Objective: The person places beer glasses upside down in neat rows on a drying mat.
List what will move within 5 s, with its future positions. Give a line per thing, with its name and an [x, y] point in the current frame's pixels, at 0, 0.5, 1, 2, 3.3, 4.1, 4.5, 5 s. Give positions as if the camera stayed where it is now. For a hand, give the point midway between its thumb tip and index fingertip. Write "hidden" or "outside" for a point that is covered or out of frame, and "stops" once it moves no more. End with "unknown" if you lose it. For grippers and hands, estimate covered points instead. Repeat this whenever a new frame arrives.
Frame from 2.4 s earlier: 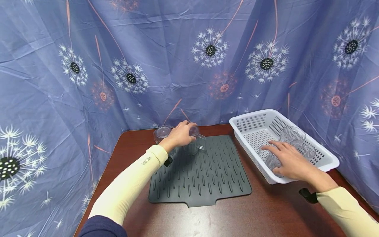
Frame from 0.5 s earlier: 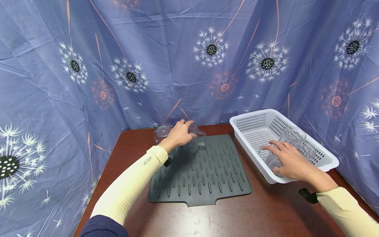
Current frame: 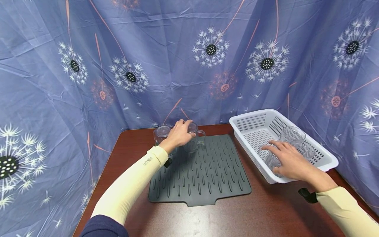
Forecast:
clear beer glass with handle: [274, 162] [274, 162] [274, 162] [274, 162] [274, 159] [270, 153] [268, 146] [265, 139]
left hand: [198, 127] [198, 128] [199, 128] [197, 137] [189, 173] [188, 177] stops
right hand: [271, 159] [271, 159] [272, 159] [272, 158] [267, 155] [266, 148] [266, 140] [267, 131]

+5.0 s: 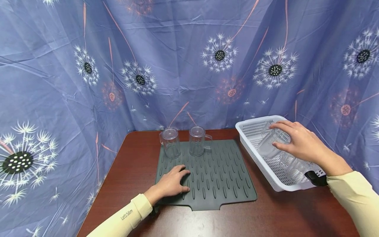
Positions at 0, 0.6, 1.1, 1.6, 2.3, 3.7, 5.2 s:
clear beer glass with handle: [272, 144] [264, 138] [251, 144] [242, 148] [231, 156] [220, 167] [213, 169]
left hand: [193, 181] [193, 181] [193, 181] [193, 181] [193, 182] [196, 181] [206, 169]
right hand: [275, 137] [270, 132] [262, 135] [256, 138] [244, 147] [233, 156] [225, 159]

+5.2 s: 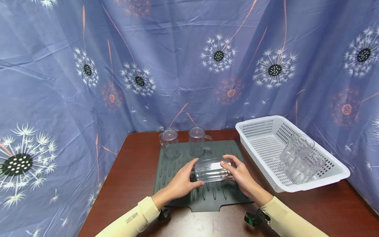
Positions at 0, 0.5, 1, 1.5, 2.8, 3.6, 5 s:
clear beer glass with handle: [212, 170] [211, 170] [212, 169] [211, 167] [212, 168] [212, 165] [222, 156]
left hand: [205, 170] [206, 170] [207, 168] [208, 164] [212, 161] [213, 158] [225, 148]
right hand: [225, 160] [225, 160] [227, 159] [229, 161] [270, 152] [292, 151] [300, 156]

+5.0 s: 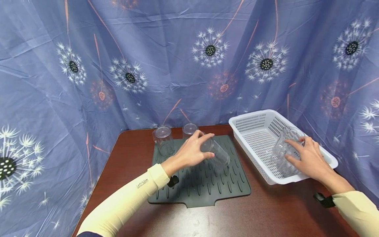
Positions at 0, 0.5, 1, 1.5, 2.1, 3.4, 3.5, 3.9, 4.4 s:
clear beer glass with handle: [215, 152] [221, 144] [223, 139] stops
left hand: [218, 144] [225, 136] [230, 130] [230, 128] [230, 128] stops

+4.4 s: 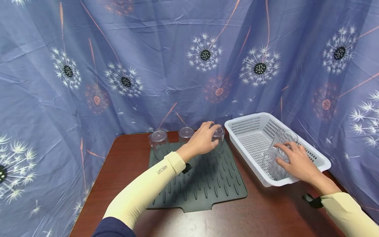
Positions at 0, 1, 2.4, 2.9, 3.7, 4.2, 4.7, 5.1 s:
clear beer glass with handle: [281, 165] [279, 165] [279, 165] [279, 165] [277, 164] [273, 159] [272, 154] [273, 148]
left hand: [223, 133] [215, 157] [197, 179] [192, 185] stops
right hand: [279, 152] [278, 154] [278, 155] [278, 155] [276, 155] [276, 149] [279, 143] [287, 137]

